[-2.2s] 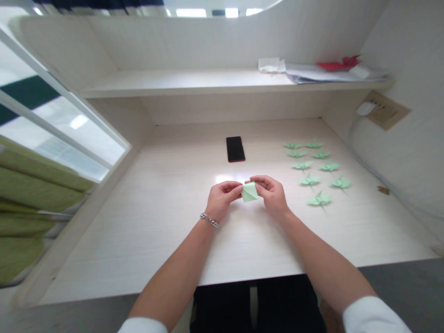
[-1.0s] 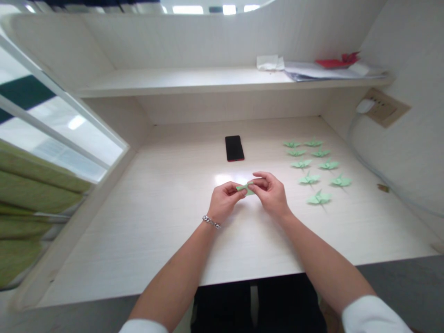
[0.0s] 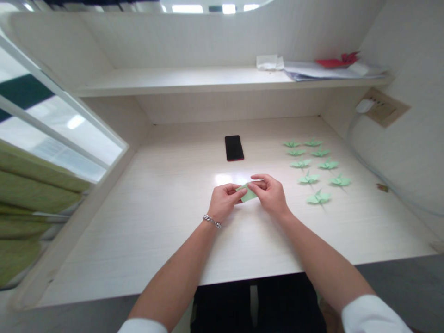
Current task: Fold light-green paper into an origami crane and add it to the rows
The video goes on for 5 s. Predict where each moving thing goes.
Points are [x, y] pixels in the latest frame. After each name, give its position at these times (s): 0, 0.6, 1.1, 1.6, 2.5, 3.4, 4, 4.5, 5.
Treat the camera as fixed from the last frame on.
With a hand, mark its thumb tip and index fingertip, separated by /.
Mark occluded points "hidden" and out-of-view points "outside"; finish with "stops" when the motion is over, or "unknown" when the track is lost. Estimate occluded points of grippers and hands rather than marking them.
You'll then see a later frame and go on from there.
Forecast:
light-green folded paper: [247, 192] [247, 193] [247, 194] [252, 189] [241, 184] [241, 186] [240, 184] [245, 200] [250, 196]
left hand: [248, 191]/[246, 190] [249, 191]/[246, 190] [244, 187]/[246, 188] [249, 189]/[248, 194] [243, 186]/[243, 186] [245, 187]/[244, 187] [241, 185]/[239, 186] [248, 193]/[246, 191] [235, 183]/[233, 186]
right hand: [250, 186]/[251, 179] [250, 186]/[247, 181] [249, 185]/[249, 181] [254, 180]/[256, 177] [243, 193]/[246, 190] [252, 180]/[250, 184] [243, 192]/[248, 197] [249, 190]/[248, 193] [254, 189]/[254, 193]

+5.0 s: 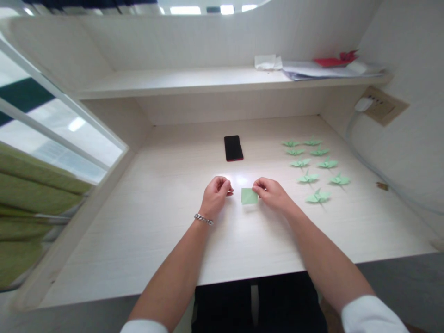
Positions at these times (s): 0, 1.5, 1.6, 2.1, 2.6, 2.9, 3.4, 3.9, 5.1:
light-green folded paper: [249, 196] [232, 187] [238, 189] [247, 192] [246, 189] [245, 187] [247, 192] [245, 195] [244, 199]
left hand: [234, 183]/[232, 187] [228, 179]/[226, 181] [235, 181]/[233, 183] [244, 187]/[241, 188] [246, 189]/[243, 190] [248, 192]/[242, 194] [247, 194]/[242, 193] [244, 193]/[240, 191] [239, 194]/[238, 191]
right hand: [254, 189]/[253, 192] [250, 186]/[250, 188] [247, 187]/[247, 186] [249, 184]/[252, 186] [249, 186]/[250, 185] [249, 186]/[252, 179] [248, 188]/[250, 187] [248, 191]/[249, 191] [247, 197]/[245, 190]

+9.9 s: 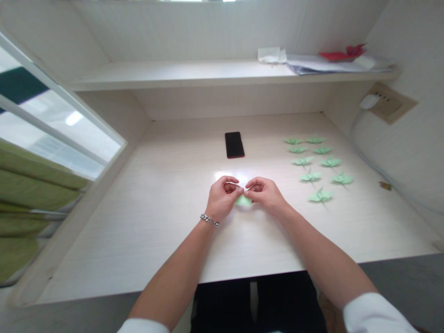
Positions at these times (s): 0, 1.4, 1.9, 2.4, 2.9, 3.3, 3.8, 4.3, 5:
light-green folded paper: [243, 199] [244, 197] [235, 191] [246, 192] [253, 198] [253, 189] [245, 195] [243, 191] [245, 194]
left hand: [245, 191]/[238, 183] [245, 189]/[235, 182] [233, 183]/[220, 179] [244, 188]/[238, 182] [242, 197]/[245, 198] [246, 189]/[246, 189] [247, 189]/[245, 189] [248, 193]/[244, 187] [247, 193]/[245, 190]
right hand: [244, 194]/[247, 189] [247, 192]/[247, 196] [253, 195]/[253, 197] [251, 186]/[251, 188] [256, 188]/[256, 191] [258, 182]/[258, 184] [248, 191]/[249, 194] [250, 188]/[252, 188] [251, 192]/[249, 189]

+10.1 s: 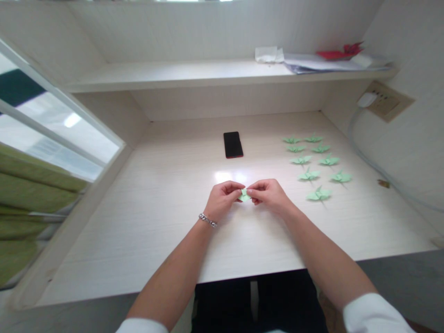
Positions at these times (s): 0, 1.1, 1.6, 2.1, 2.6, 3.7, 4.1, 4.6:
right hand: [248, 192]/[246, 193] [252, 183]/[250, 181] [252, 185]/[253, 182] [252, 188]/[254, 183] [254, 187]/[255, 183] [251, 188]/[251, 184] [251, 184]/[252, 184] [247, 192]/[248, 195]

